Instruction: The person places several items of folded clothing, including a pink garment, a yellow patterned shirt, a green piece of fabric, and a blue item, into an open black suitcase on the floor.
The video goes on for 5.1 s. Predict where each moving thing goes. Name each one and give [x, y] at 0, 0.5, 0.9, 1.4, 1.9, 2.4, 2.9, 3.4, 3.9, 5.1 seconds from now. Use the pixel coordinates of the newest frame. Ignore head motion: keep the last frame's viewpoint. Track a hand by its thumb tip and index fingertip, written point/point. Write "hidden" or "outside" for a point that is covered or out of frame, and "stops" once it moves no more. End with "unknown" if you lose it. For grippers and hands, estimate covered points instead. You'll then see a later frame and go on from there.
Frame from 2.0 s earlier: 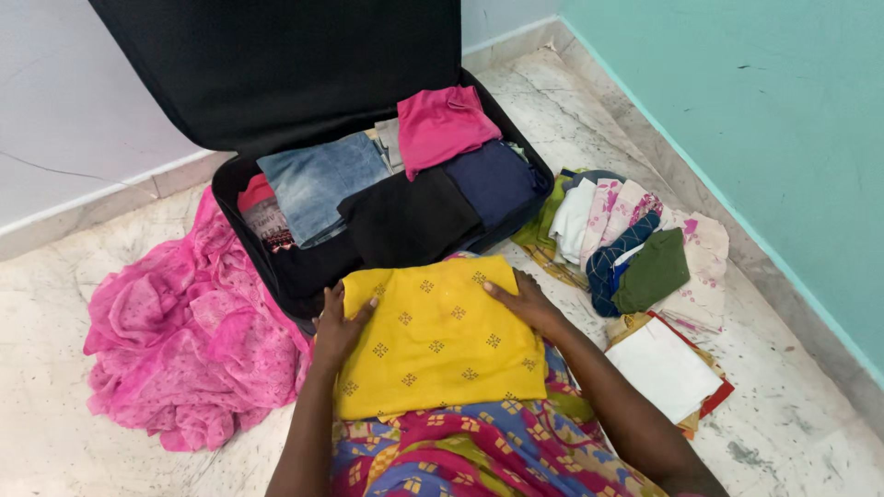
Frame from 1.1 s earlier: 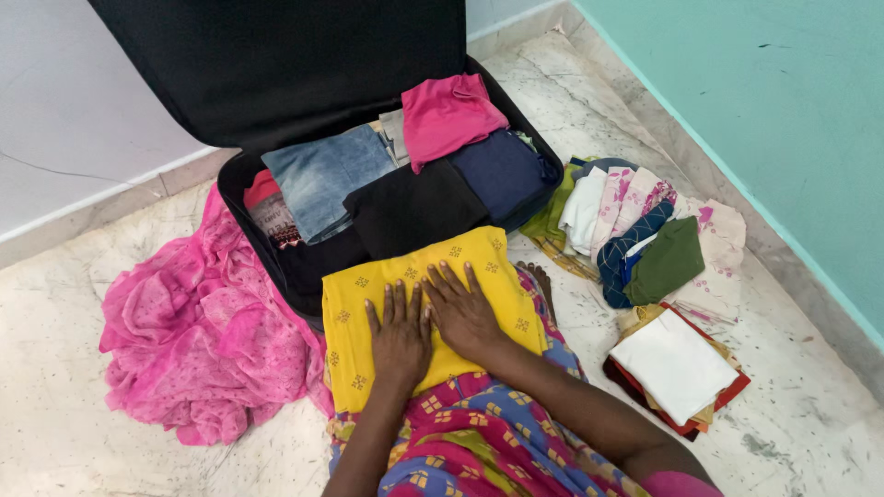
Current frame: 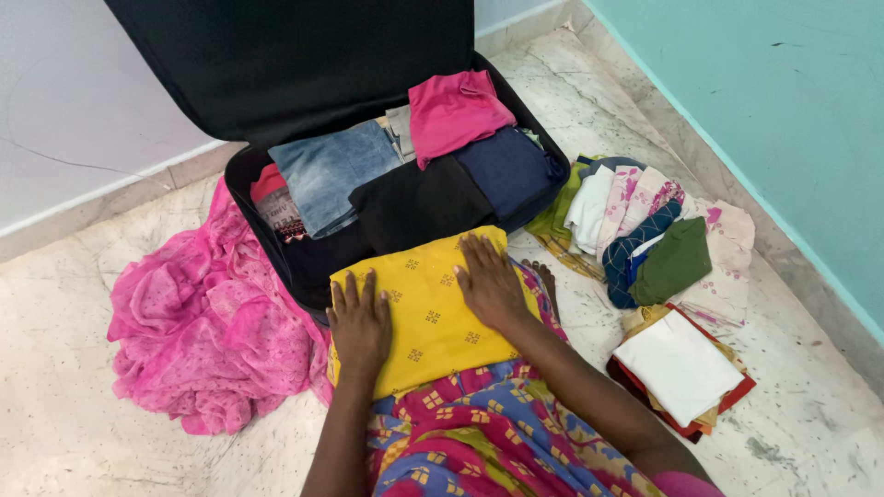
left hand: [383, 296]/[367, 272] [429, 309]/[415, 279] [367, 292]/[349, 273] [419, 307]/[405, 278] [360, 298]/[338, 281] [406, 297]/[391, 271] [370, 298]/[342, 276] [396, 297]/[381, 272] [376, 295]/[350, 270] [411, 298]/[396, 273]
right hand: [457, 268]/[466, 238] [432, 307]/[431, 272] [475, 251]/[486, 229] [429, 297]/[431, 265] [477, 252]/[488, 232] [440, 283]/[442, 252] [478, 253]/[488, 229] [449, 272]/[454, 242] [467, 258]/[482, 229] [436, 282]/[435, 260]

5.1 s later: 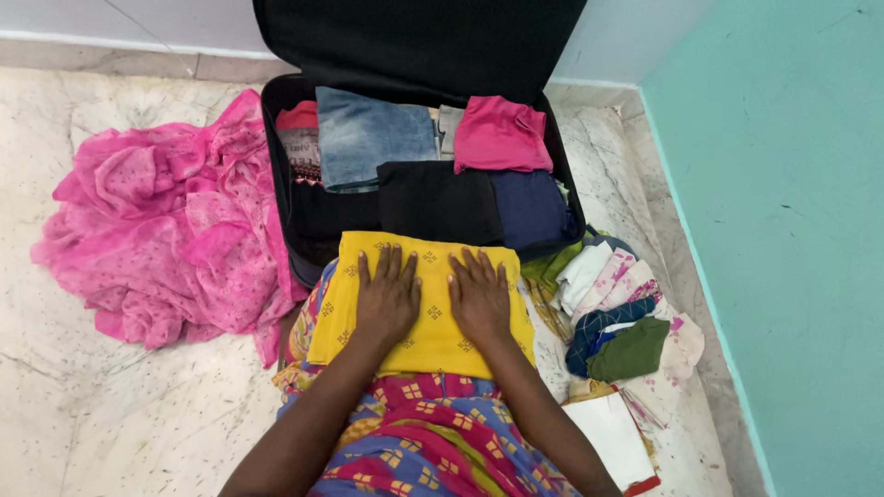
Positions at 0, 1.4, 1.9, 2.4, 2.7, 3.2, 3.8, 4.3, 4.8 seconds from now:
yellow patterned folded shirt: [424, 304] [429, 310] [468, 215] [413, 302] stops
left hand: [419, 284]/[412, 254] [375, 255]/[368, 255] [372, 230]/[375, 199] [402, 289]/[408, 269] [412, 293]/[409, 260] [374, 264]/[355, 237] [386, 263]/[377, 241] [438, 291]/[426, 259] [379, 257]/[367, 234]
right hand: [451, 278]/[455, 258] [493, 266]/[491, 272] [554, 242]/[557, 231] [486, 296]/[473, 283] [440, 297]/[442, 271] [493, 267]/[503, 247] [487, 257]/[481, 250] [439, 295]/[439, 266] [489, 256]/[487, 247]

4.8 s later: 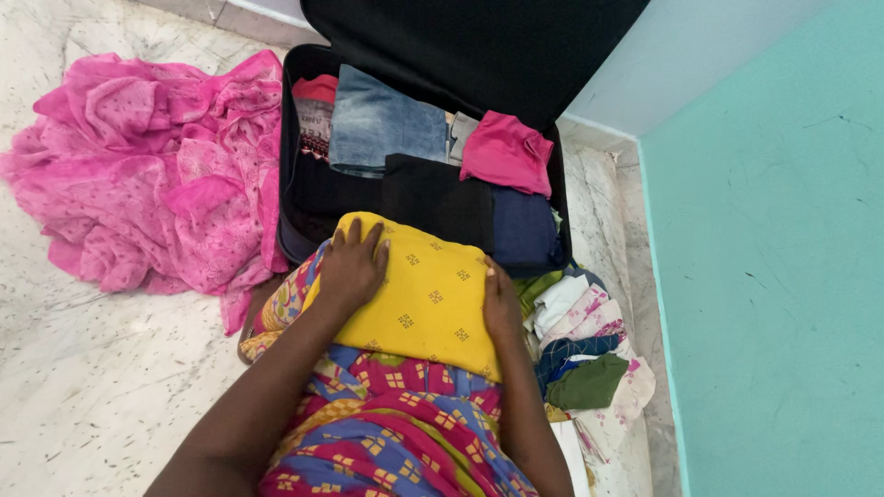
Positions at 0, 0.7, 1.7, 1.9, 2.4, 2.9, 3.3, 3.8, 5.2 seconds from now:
left hand: [385, 245]/[376, 221] [411, 283]/[410, 249] [416, 283]/[416, 252] [402, 258]/[396, 228] [397, 261]/[382, 226] [405, 265]/[401, 238] [355, 249]/[340, 239] [427, 302]/[428, 269] [411, 271]/[402, 235]
right hand: [491, 269]/[487, 260] [452, 286]/[460, 264] [451, 286]/[460, 265] [480, 270]/[484, 256] [475, 284]/[497, 262] [464, 273]/[471, 259] [503, 280]/[503, 282] [445, 295]/[454, 271] [462, 279]/[468, 260]

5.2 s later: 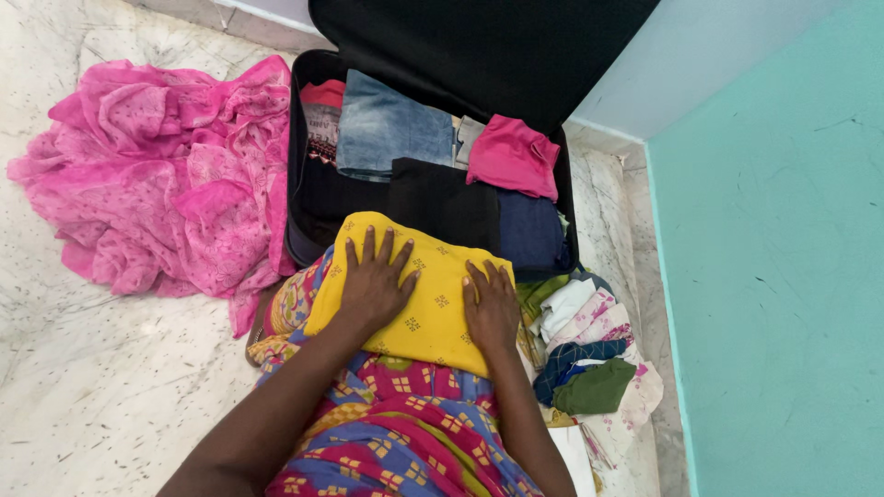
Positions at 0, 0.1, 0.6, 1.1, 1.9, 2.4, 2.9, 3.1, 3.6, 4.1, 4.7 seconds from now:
left hand: [416, 275]/[406, 239] [409, 267]/[395, 233] [383, 265]/[363, 228] [421, 289]/[415, 253] [375, 263]/[343, 231] [426, 304]/[419, 266] [408, 257]/[388, 231] [398, 272]/[380, 234] [425, 324]/[417, 283] [420, 267]/[403, 234] [436, 333]/[430, 294]
right hand: [466, 283]/[472, 264] [475, 279]/[482, 262] [500, 292]/[512, 274] [454, 288]/[458, 268] [506, 298]/[519, 287] [449, 300]/[464, 272] [471, 270]/[479, 260] [467, 289]/[482, 267] [447, 326]/[481, 292] [461, 273]/[483, 259] [437, 325]/[437, 295]

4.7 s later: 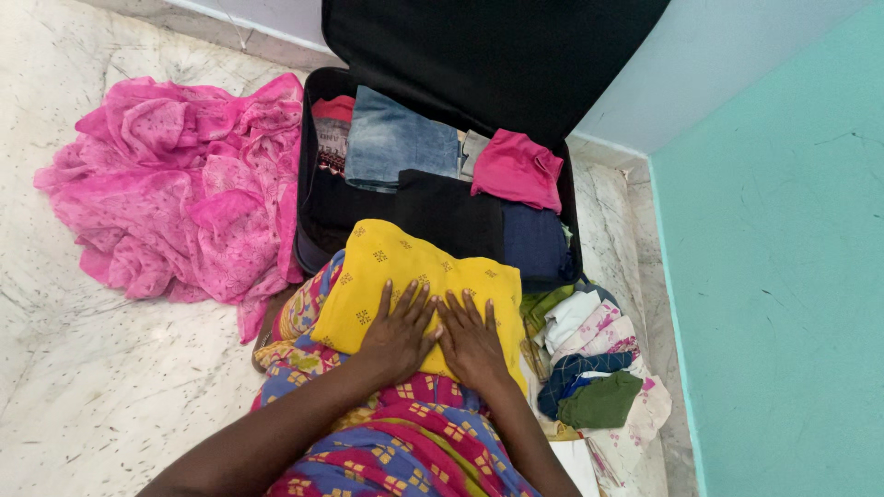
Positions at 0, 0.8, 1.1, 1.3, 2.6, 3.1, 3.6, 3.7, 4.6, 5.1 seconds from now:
yellow patterned folded shirt: [423, 306] [423, 303] [422, 304] [419, 301] [420, 315] [437, 329] [452, 323] stops
left hand: [439, 336]/[434, 298] [406, 247]/[393, 228] [389, 268]/[375, 237] [428, 303]/[427, 267] [424, 300]/[423, 268] [409, 272]/[401, 254] [435, 303]/[436, 270] [444, 317]/[449, 286] [446, 323]/[453, 290] [385, 261]/[390, 241]
right hand: [440, 328]/[441, 299] [493, 272]/[490, 263] [497, 308]/[512, 292] [460, 313]/[471, 288] [441, 311]/[451, 287] [494, 304]/[497, 290] [473, 324]/[483, 299] [458, 328]/[468, 299] [451, 324]/[470, 296] [520, 314]/[524, 292]

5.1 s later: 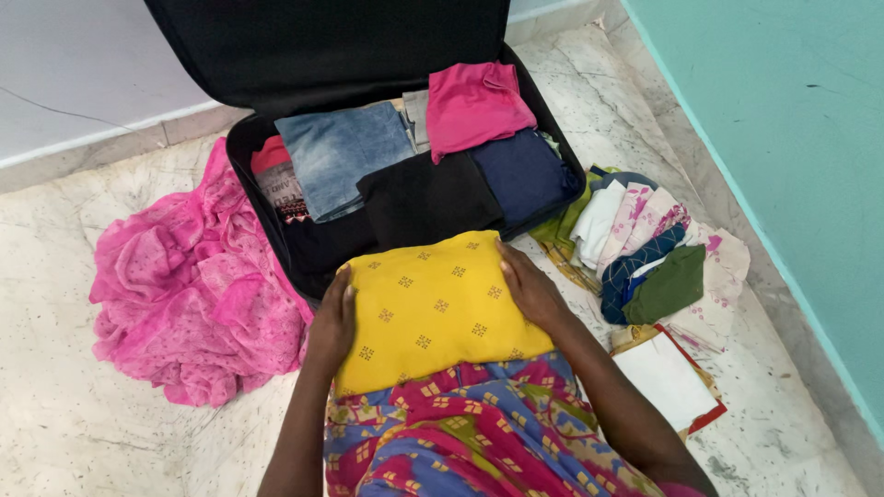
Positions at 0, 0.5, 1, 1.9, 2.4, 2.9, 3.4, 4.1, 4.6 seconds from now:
left hand: [348, 290]/[346, 267] [364, 372]/[368, 327] [326, 322]/[337, 303] [433, 335]/[422, 301] [360, 302]/[337, 279] [416, 309]/[407, 278] [382, 307]/[359, 277] [389, 291]/[342, 270] [412, 370]/[405, 330]
right hand: [504, 267]/[501, 241] [527, 339]/[512, 319] [566, 283]/[556, 267] [442, 324]/[441, 289] [501, 262]/[511, 241] [447, 301]/[448, 267] [463, 292]/[486, 249] [451, 269]/[493, 228] [468, 355]/[453, 329]

